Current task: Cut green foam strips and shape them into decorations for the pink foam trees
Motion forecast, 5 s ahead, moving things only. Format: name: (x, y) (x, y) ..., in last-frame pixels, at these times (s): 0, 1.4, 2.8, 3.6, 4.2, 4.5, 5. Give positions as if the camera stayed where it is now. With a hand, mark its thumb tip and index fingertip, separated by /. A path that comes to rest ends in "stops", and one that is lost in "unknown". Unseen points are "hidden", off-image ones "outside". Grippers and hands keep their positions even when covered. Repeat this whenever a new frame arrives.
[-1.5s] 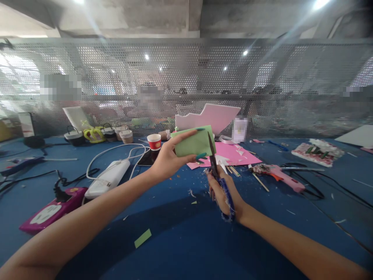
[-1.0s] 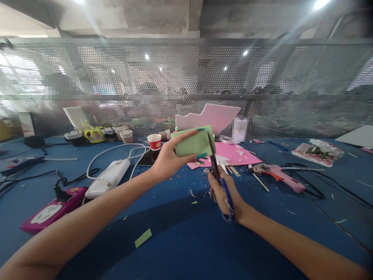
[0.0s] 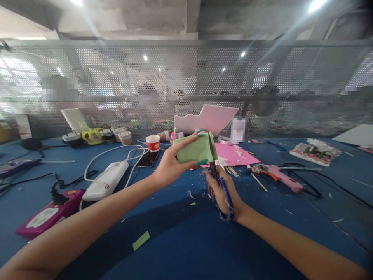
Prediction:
green foam sheet: (194, 149) (194, 149) (195, 152) (195, 152) (190, 147) (178, 149) (178, 157)
blue-handled scissors: (217, 176) (217, 176) (218, 176) (218, 175) (220, 168) (229, 155) (230, 166)
long green foam strip: (214, 149) (214, 149) (216, 152) (214, 150) (215, 171) (216, 181) (216, 181)
left hand: (199, 165)/(198, 136) (198, 164)/(198, 134) (201, 166)/(200, 136) (201, 166)/(200, 136) (197, 161)/(193, 134) (182, 159)/(178, 138) (181, 167)/(175, 146)
right hand: (205, 173)/(210, 178) (204, 174)/(209, 179) (206, 172)/(209, 176) (206, 171)/(209, 177) (210, 164)/(215, 172) (228, 158)/(234, 157) (223, 159)/(231, 157)

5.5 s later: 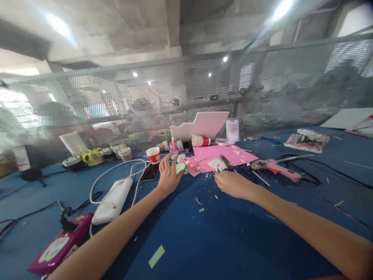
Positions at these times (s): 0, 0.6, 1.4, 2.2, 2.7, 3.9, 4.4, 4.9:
long green foam strip: (216, 177) (211, 169) (200, 176) (195, 185) stops
pink foam tree: (192, 163) (192, 163) (192, 163) (190, 150) (189, 145) hidden (182, 147) (182, 147)
left hand: (182, 170)/(178, 157) (182, 172)/(182, 163) (197, 187)/(199, 171) unknown
right hand: (219, 180)/(218, 184) (217, 172)/(215, 177) (191, 177)/(198, 179) (186, 182)/(198, 183) stops

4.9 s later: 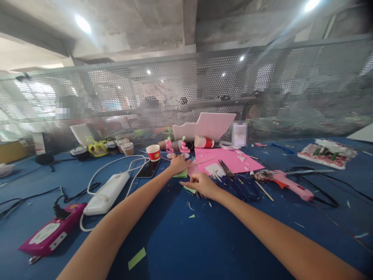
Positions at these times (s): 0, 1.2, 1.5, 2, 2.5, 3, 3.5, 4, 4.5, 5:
long green foam strip: (189, 189) (186, 173) (189, 168) (191, 168) (192, 162) (187, 157) (191, 161) (195, 157) (200, 173) (205, 155)
thin wooden stick: (199, 163) (188, 167) (183, 167) (185, 168) (185, 168) (183, 166) (187, 170) (188, 168) (187, 171) (188, 171)
left hand: (190, 163)/(188, 162) (183, 173)/(183, 172) (178, 166)/(179, 166) (179, 167)/(178, 170) (175, 163)/(172, 170) (172, 161)/(169, 169) (179, 166)/(175, 172) (176, 165)/(176, 170) (174, 176)/(178, 171) (182, 169)/(187, 172)
right hand: (181, 184)/(193, 187) (188, 170)/(197, 180) (194, 166)/(200, 171) (198, 165)/(208, 173) (211, 146)/(212, 153) (203, 149)/(193, 164) (205, 148)/(203, 153) (211, 145)/(218, 152) (204, 151)/(210, 159) (190, 163)/(195, 174)

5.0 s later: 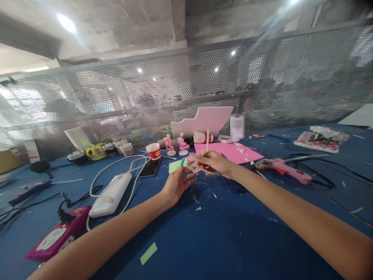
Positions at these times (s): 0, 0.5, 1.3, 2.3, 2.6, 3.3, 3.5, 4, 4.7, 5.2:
long green foam strip: (207, 148) (200, 159) (173, 163) (193, 168) (195, 174) (191, 174) (192, 168) (195, 165) (186, 175) (192, 178)
thin wooden stick: (195, 161) (191, 161) (192, 160) (206, 157) (207, 156) (207, 156) (208, 157) (207, 156) (203, 157) (203, 157)
left hand: (185, 164)/(190, 166) (180, 162)/(182, 163) (176, 160)/(178, 165) (193, 172)/(190, 179) (194, 173)/(191, 178) (186, 166)/(183, 170) (185, 166)/(183, 169) (193, 174)/(191, 166) (197, 182)/(190, 171) (199, 185)/(190, 173)
right hand: (193, 157)/(199, 167) (199, 153)/(199, 157) (201, 149)/(203, 153) (191, 178)/(194, 178) (190, 167)/(195, 178) (193, 163)/(195, 173) (195, 159)/(197, 169) (194, 159)/(199, 169) (186, 176)/(199, 177) (188, 173)/(202, 179)

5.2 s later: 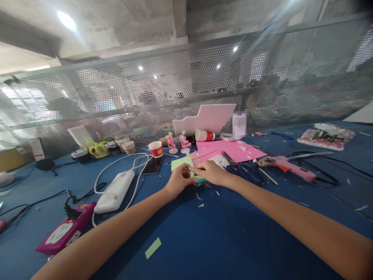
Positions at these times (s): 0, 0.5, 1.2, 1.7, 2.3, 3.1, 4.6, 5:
long green foam strip: (194, 176) (197, 179) (197, 167) (197, 164) (198, 163) (194, 166) (190, 168) (189, 171)
left hand: (201, 183)/(192, 170) (201, 181)/(193, 167) (190, 168)/(189, 163) (184, 163)/(182, 162) (188, 166)/(186, 156) (185, 161)/(183, 166) (190, 170)/(191, 168) (192, 171)/(190, 169)
right hand: (190, 170)/(204, 176) (189, 168)/(196, 171) (194, 154)/(200, 165) (194, 156)/(195, 160) (193, 167)/(199, 153) (192, 176)/(197, 168) (194, 154)/(194, 163) (191, 161)/(191, 165)

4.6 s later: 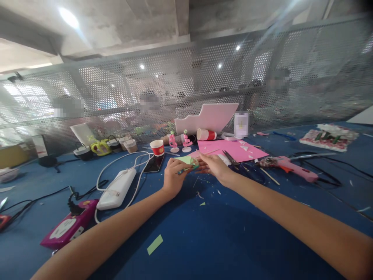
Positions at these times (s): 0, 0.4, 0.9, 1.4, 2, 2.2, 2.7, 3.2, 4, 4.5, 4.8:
long green foam strip: (192, 166) (190, 169) (190, 171) (195, 166) (198, 171) (198, 174) (199, 176) (198, 177) (199, 184) stops
left hand: (192, 168)/(193, 167) (194, 169)/(192, 168) (194, 169)/(184, 154) (196, 172)/(190, 154) (186, 160)/(186, 164) (193, 164)/(189, 169) (195, 171)/(191, 176) (194, 170)/(193, 178) (193, 167)/(195, 158) (193, 167)/(191, 160) (192, 165)/(192, 161)
right hand: (196, 153)/(196, 162) (193, 159)/(193, 164) (192, 168)/(191, 166) (196, 163)/(195, 162) (197, 168)/(193, 167) (198, 170)/(192, 164) (202, 172)/(195, 165) (200, 170)/(194, 163) (195, 170)/(195, 158) stops

